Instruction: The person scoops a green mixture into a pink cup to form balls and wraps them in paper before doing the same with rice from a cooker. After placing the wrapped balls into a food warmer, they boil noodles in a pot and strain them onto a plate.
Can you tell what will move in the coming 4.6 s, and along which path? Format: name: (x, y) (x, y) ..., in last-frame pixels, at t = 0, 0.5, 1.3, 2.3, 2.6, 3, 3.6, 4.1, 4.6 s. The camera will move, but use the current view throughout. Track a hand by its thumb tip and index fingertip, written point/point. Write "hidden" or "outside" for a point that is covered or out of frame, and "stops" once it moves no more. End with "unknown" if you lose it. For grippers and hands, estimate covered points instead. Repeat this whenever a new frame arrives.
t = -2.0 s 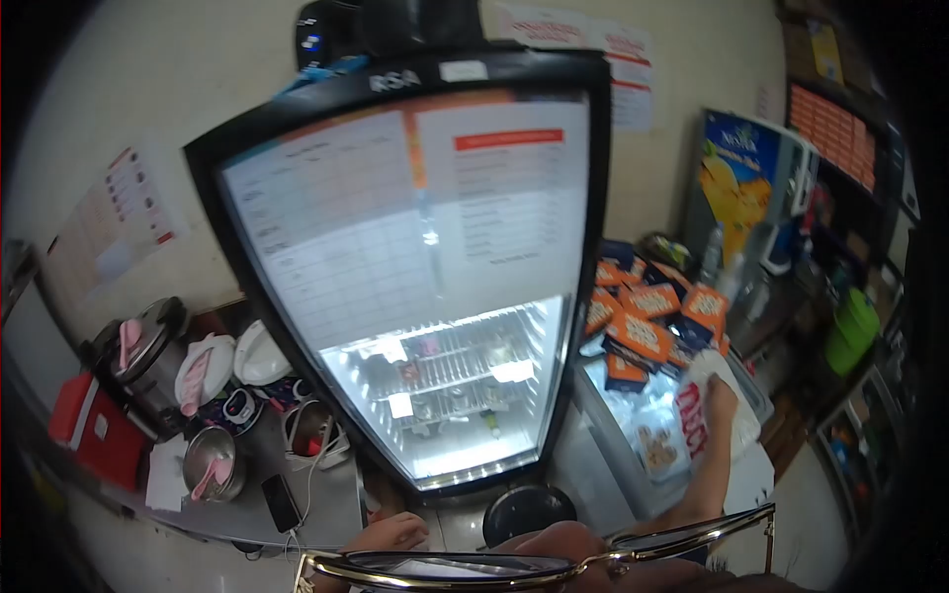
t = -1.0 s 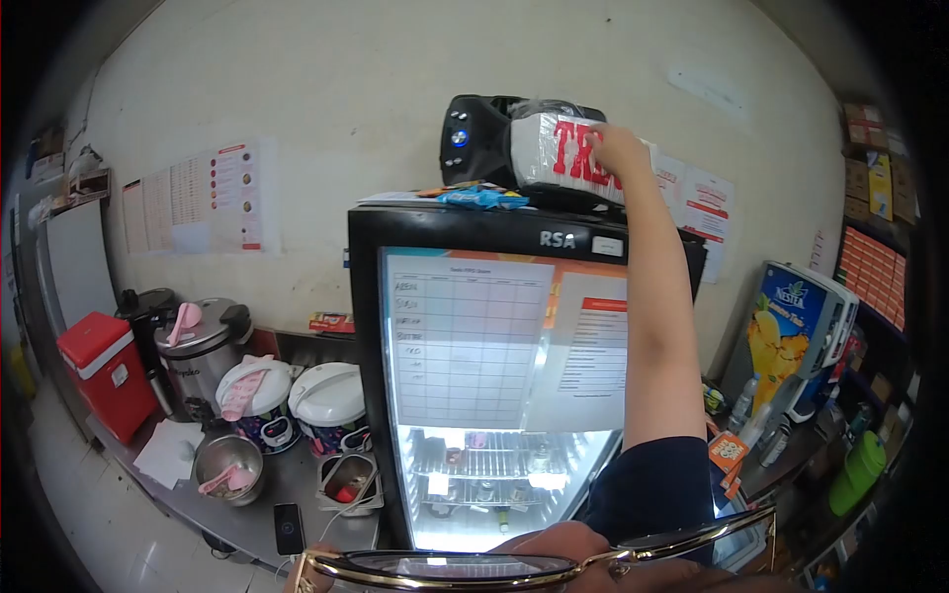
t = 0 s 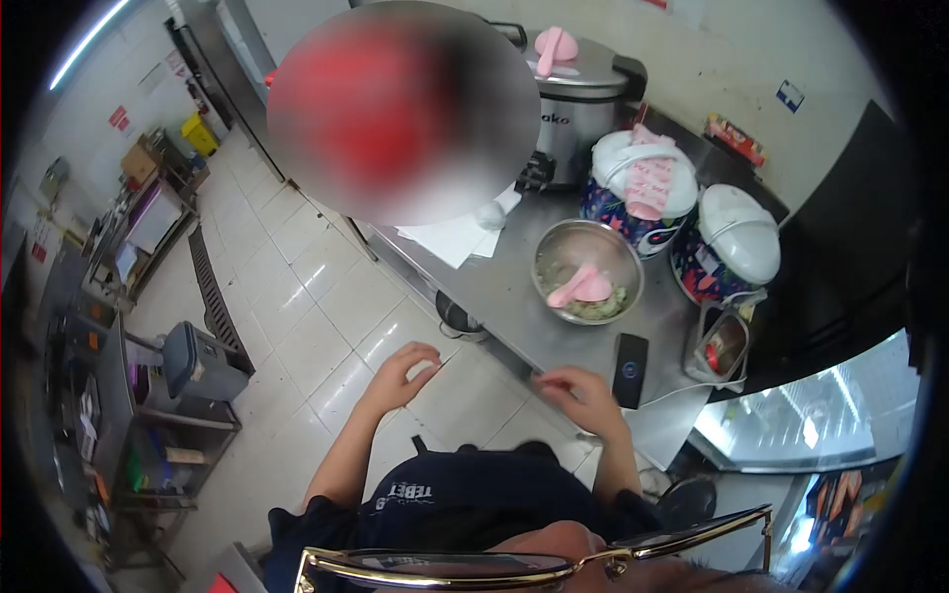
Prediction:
pink rice scoop: (586, 285) (595, 283) (599, 287) (590, 279) (577, 281) (547, 279) (538, 279) stops
left hand: (437, 368)/(439, 360) (471, 246)/(476, 241) (569, 242)/(579, 238) (566, 237)/(575, 232) (559, 236)/(567, 232) (556, 228)/(566, 230) (541, 223)/(546, 230) stops
right hand: (548, 390)/(546, 377) (569, 276)/(588, 262) (599, 293)/(607, 278) (597, 288)/(608, 277) (575, 290)/(596, 272) (555, 285)/(570, 273) (623, 386)/(659, 381) (615, 367)/(656, 365) (637, 378)/(664, 392)

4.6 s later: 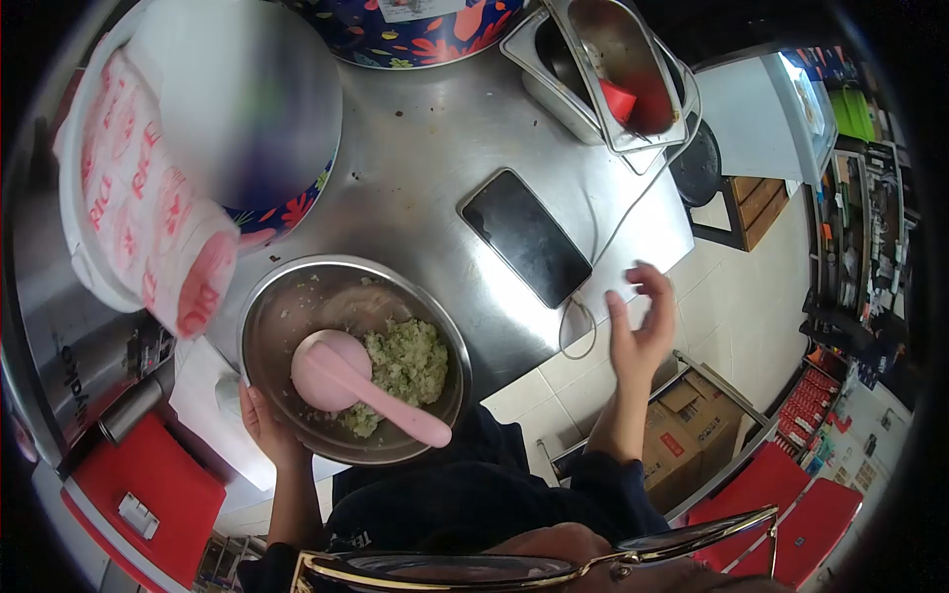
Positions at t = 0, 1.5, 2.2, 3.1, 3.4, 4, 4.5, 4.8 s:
steel mixing bowl: (354, 359) (342, 412) (329, 389) (367, 326) (376, 320) stops
pink rice scoop: (342, 375) (346, 402) (320, 375) (346, 374) (271, 494) (210, 436) (226, 430) (216, 446)
white wrapping paper: (208, 400) (208, 400) (208, 400) (208, 400) (208, 400) (235, 418) stops
left hand: (252, 388)/(259, 363) (257, 447)/(251, 397) (256, 438)/(250, 382) (279, 382)/(290, 341) (276, 474)/(260, 462) (285, 489)/(273, 473) (289, 493)/(279, 477) (283, 486)/(276, 474)
right hand: (591, 298)/(639, 256) (377, 474)/(342, 407) (369, 470)/(344, 402) (393, 458)/(377, 396) (301, 543)/(283, 515) (209, 462)/(221, 440) (239, 453)/(238, 437) (230, 469)/(228, 449)

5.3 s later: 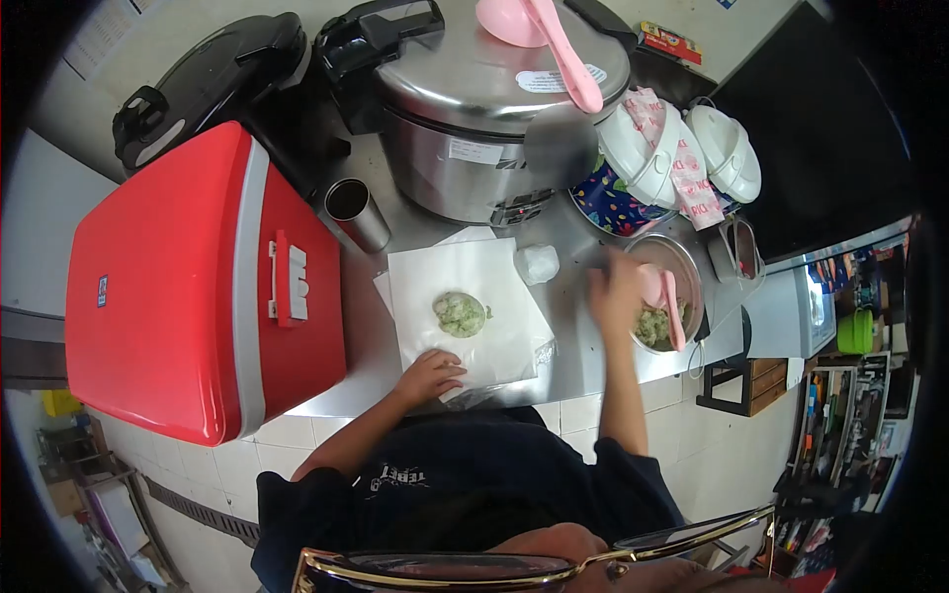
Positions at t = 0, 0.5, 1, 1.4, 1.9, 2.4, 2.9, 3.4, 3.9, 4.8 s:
white wrapping paper: (461, 311) (461, 308) (462, 318) (459, 303) (471, 314) (465, 323) (462, 315) (464, 321) (477, 314) (537, 346)
left hand: (460, 381)/(465, 367) (462, 349)/(455, 343) (412, 315)/(411, 315) (468, 356)/(476, 329) (462, 304)/(457, 265) (433, 345)/(438, 333) (438, 318)/(430, 297) (443, 338)/(441, 327) (484, 326)/(483, 323) (478, 332)/(469, 298)
right hand: (592, 269)/(612, 248) (493, 359)/(484, 329) (511, 303)/(517, 308) (482, 274)/(488, 246) (486, 276)/(484, 263) (503, 331)/(494, 322) (490, 314)/(492, 296) (490, 323)/(490, 318) (484, 291)/(495, 291) (527, 333)/(540, 332)

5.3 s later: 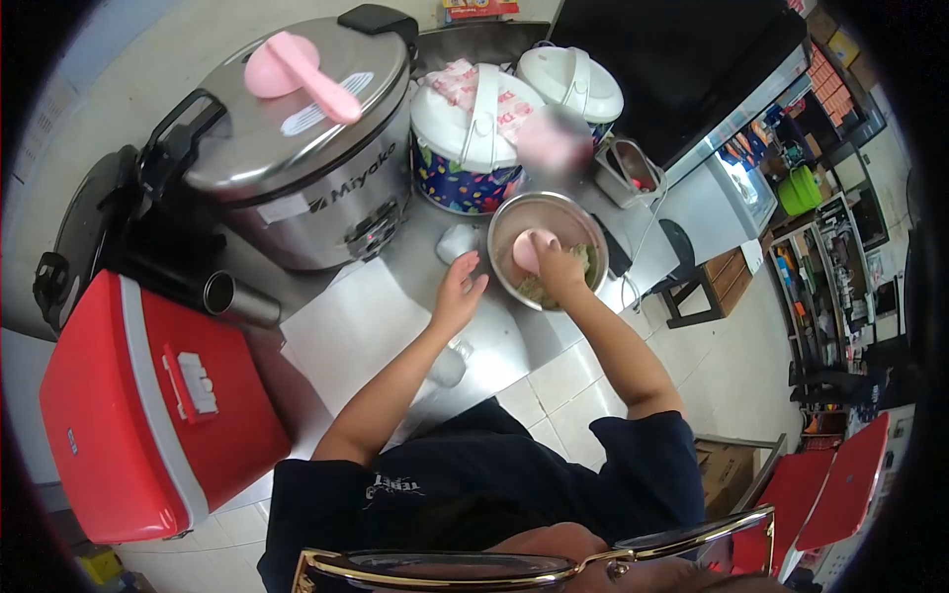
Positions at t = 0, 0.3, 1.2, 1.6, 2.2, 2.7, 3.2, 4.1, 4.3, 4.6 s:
steel mixing bowl: (547, 251) (546, 249) (556, 240) (561, 246) (572, 247) (568, 255) (560, 251) (555, 242) stops
pink rice scoop: (534, 249) (565, 243) (526, 262) (557, 256) (542, 261) (540, 283) (551, 252) (373, 337) (362, 365) (352, 348)
left hand: (488, 279)/(475, 250) (501, 241)/(494, 215) (499, 240)/(501, 231) (517, 244)/(510, 227) (532, 241)/(528, 231) (513, 243)/(510, 236) (499, 245)/(499, 237) (405, 429)/(405, 401) stops
right hand: (543, 262)/(541, 229) (584, 238)/(582, 228) (559, 266)/(540, 257) (583, 264)/(572, 231) (569, 273)/(555, 266) (570, 289)/(557, 258) (578, 268)/(563, 257) (387, 352)/(373, 347) (371, 388)/(357, 358) (358, 372)/(346, 340)

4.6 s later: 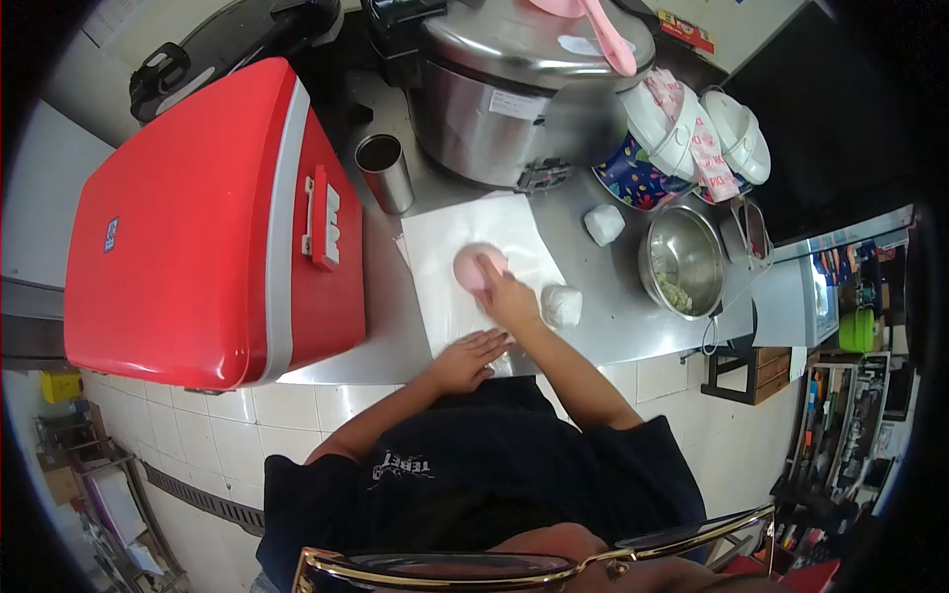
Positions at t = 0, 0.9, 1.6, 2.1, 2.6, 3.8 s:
pink rice scoop: (479, 268) (673, 236) (680, 260) stops
white wrapping paper: (474, 279) (487, 271) (486, 261) (492, 289) (491, 271) (492, 303)
left hand: (493, 368)/(510, 340) (483, 340)/(490, 324) (468, 315)/(471, 306) (441, 288)/(437, 283) (488, 322)/(509, 301) (459, 317)/(460, 303)
right hand: (479, 292)/(481, 258) (669, 246)/(693, 227) (537, 300)/(527, 286) (538, 282)/(545, 287) (508, 256)/(508, 234) (529, 318)/(525, 309)

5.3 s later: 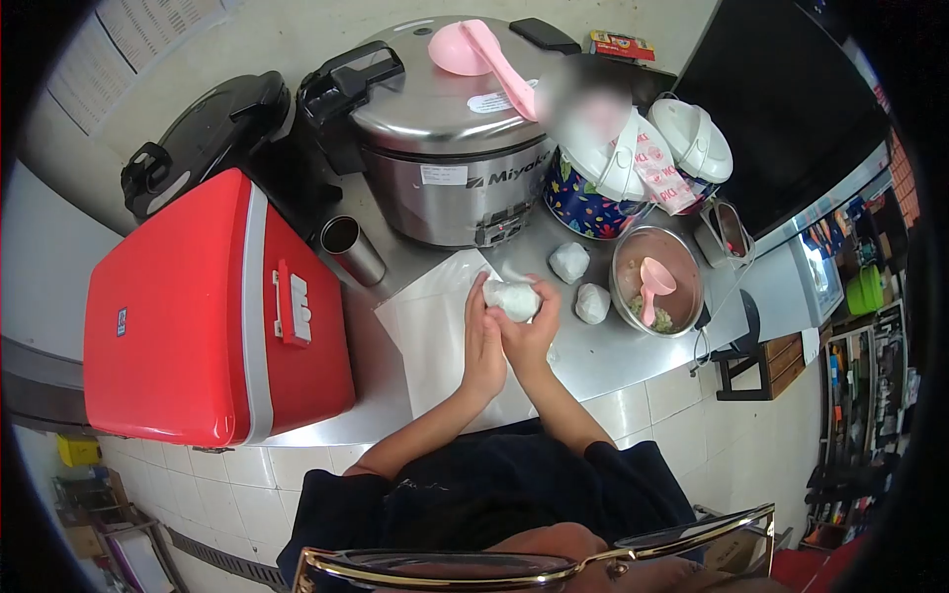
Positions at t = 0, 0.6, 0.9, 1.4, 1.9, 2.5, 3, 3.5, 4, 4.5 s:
steel mixing bowl: (657, 280) (657, 280) (657, 280) (660, 285) (681, 279) (676, 282) (669, 283) (677, 287) (688, 282) (673, 283)
pink rice scoop: (655, 282) (655, 282) (658, 278) (653, 275) (643, 315) (647, 280) (632, 291) (639, 311) (635, 300) (665, 278)
white wrapping paper: (512, 299) (530, 358) (543, 353) hidden hidden hidden hidden hidden hidden hidden
left hand: (495, 311)/(495, 285) (481, 340)/(470, 312) (536, 303)/(536, 275) (628, 264)/(632, 237) (671, 272)/(676, 251) (653, 266)/(646, 243) (643, 262)/(639, 242) (652, 268)/(653, 245) (675, 274)/(674, 252) (632, 247)/(636, 245)
right hand: (495, 299)/(530, 278) (520, 353)/(538, 347) (650, 290)/(675, 285) (694, 280)/(685, 240) (669, 327)/(674, 297) (673, 302)/(679, 268) (677, 301)/(665, 269) (680, 315)/(669, 286) (665, 319)/(663, 291) (693, 303)/(685, 294)

